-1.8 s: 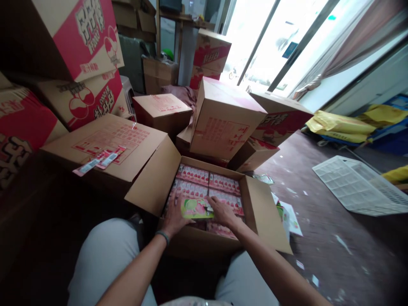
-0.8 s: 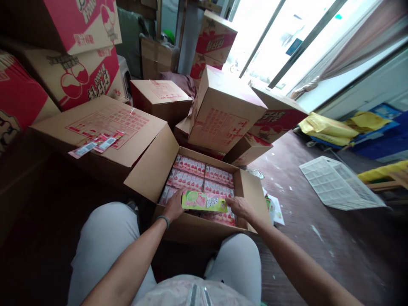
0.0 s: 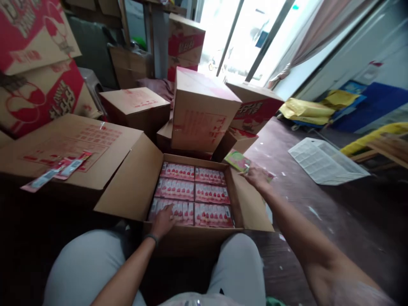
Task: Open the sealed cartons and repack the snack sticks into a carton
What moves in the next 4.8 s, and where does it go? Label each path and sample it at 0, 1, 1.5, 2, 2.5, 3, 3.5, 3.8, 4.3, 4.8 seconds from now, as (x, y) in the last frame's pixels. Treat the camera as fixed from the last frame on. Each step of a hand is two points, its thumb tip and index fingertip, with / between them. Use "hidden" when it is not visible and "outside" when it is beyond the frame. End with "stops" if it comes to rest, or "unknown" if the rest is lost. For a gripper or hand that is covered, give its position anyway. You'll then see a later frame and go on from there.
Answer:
orange-pink snack box: (212, 193) (212, 193) (212, 193) (212, 193) (213, 193) (228, 191) (227, 193) (216, 218) (202, 226) (187, 228)
small pale utility knife: (246, 169) (195, 195) (230, 193) (269, 192) (271, 195) (273, 191) (266, 189) (234, 202) (223, 209) (211, 216)
left hand: (174, 217)/(173, 203) (173, 216)/(174, 212) (180, 208)/(177, 211) (202, 189)/(195, 188) (216, 184)/(209, 185) (233, 182)/(225, 178) (228, 187)/(216, 175) (209, 233)/(195, 202) (185, 248)/(177, 221) (169, 249)/(164, 225)
right hand: (237, 168)/(245, 165) (200, 200)/(198, 201) (228, 190)/(225, 196) (264, 187)/(257, 190) (271, 191)/(264, 193) (270, 187)/(264, 190) (266, 189)/(262, 187) (236, 204)/(233, 208) (197, 237)/(193, 239) (220, 220)/(215, 220)

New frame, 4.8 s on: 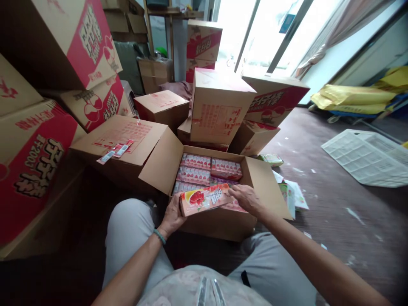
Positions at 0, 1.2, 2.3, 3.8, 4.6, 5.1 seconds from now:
orange-pink snack box: (205, 200) (276, 152) (273, 161) stops
orange-pink snack box: (233, 204) (233, 204) hidden (224, 207) (212, 201) (275, 167)
small pale utility knife: (226, 192) hidden (273, 179) hidden (235, 197) (261, 172)
left hand: (191, 212)/(187, 193) (218, 189)/(215, 181) unknown
right hand: (234, 195)/(230, 196) (278, 160)/(296, 158) (271, 174)/(267, 177) (215, 212)/(212, 211) (237, 205)/(240, 196) (256, 171)/(263, 167)

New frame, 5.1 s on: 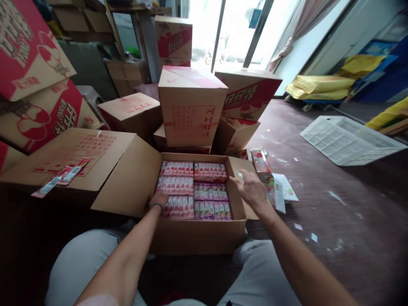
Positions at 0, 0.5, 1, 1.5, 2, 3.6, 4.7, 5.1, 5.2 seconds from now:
orange-pink snack box: (260, 163) (268, 167) stops
orange-pink snack box: (175, 207) (184, 205) (194, 204) (198, 221) (211, 217) (241, 150) stops
orange-pink snack box: (175, 184) (175, 184) (175, 184) (175, 184) (175, 184) (177, 186) (184, 188) (195, 218) (202, 215)
small pale utility knife: (241, 177) (235, 182) (242, 180) (210, 226) hidden (223, 191) (231, 179) (194, 220) (194, 220)
right hand: (236, 177)/(244, 170) (233, 182)/(233, 183) (239, 180)/(237, 178) (214, 221)/(210, 223) (187, 236)/(187, 236) (221, 189)/(220, 189) (231, 182)/(227, 181) (201, 223)/(198, 222) (189, 232)/(186, 232)

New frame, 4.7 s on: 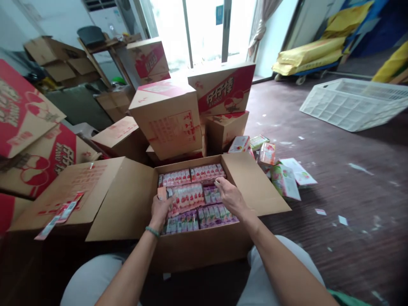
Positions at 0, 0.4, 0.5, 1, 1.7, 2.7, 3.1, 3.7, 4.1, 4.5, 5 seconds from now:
orange-pink snack box: (182, 198) (200, 226) (206, 222) (212, 218) (206, 224) (264, 146) stops
orange-pink snack box: (175, 178) (175, 178) (175, 178) (175, 178) (175, 178) (175, 178) (175, 178) (176, 182) (178, 194) (194, 212) (201, 211)
small pale utility knife: (218, 181) (183, 234) (184, 234) (188, 234) (192, 229) (213, 189) (213, 189) (209, 190) (209, 187) (199, 200) (206, 201)
left hand: (173, 200)/(164, 197) (179, 262)/(165, 236) (179, 262)/(165, 237) (175, 259)/(164, 234) (177, 253)/(165, 228) (176, 186)/(173, 177) (181, 187)/(176, 172) (180, 185)/(174, 175) (165, 198)/(167, 189) (182, 221)/(180, 203) (179, 223)/(177, 211)
right hand: (218, 184)/(215, 183) (190, 235)/(188, 235) (178, 247)/(178, 247) (193, 236)/(194, 235) (200, 244)/(192, 221) (213, 190)/(213, 191) (212, 190)/(212, 191) (209, 189)/(210, 191) (209, 187)/(210, 182) (199, 200)/(203, 202) (175, 214)/(176, 216)

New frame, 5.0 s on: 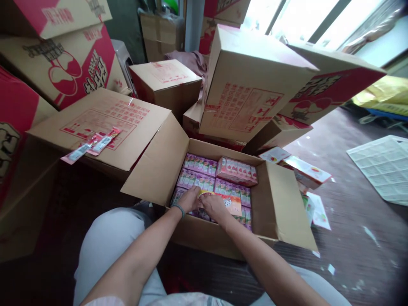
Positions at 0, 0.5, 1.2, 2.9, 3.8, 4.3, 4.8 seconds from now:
orange-pink snack box: (220, 203) (218, 203) (261, 177) (297, 175) stops
orange-pink snack box: (237, 172) (237, 172) (237, 172) (236, 186) (233, 221) (229, 219) (234, 211)
small pale utility knife: (241, 202) (245, 205) (294, 182) (304, 196) (305, 223) (306, 245) (274, 228)
left hand: (200, 207)/(201, 194) (199, 210)/(201, 194) (205, 197)/(199, 183) (239, 182)/(225, 169) (212, 249)/(203, 218) (213, 246)/(203, 214) (209, 235)/(198, 205)
right hand: (207, 200)/(204, 201) (249, 205)/(246, 207) (288, 185)/(297, 185) (308, 197)/(298, 193) (220, 246)/(218, 244) (306, 251)/(296, 245) (278, 245)/(285, 232)

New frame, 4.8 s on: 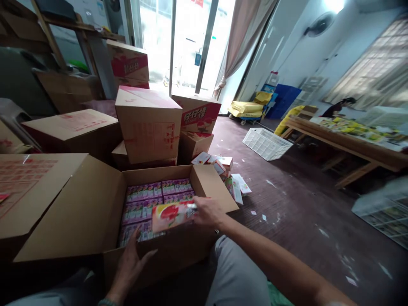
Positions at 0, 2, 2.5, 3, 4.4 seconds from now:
orange-pink snack box: (178, 214) (230, 187) stops
small pale utility knife: (191, 205) (214, 185) (215, 186) (217, 186) (219, 179)
left hand: (153, 246)/(139, 226) (177, 196)/(168, 199) (174, 196)/(166, 201) (176, 193)/(170, 198) unknown
right hand: (194, 215)/(197, 204) (212, 184)/(212, 187) (213, 186)/(213, 189) (215, 186)/(215, 189) (217, 177)/(217, 177)

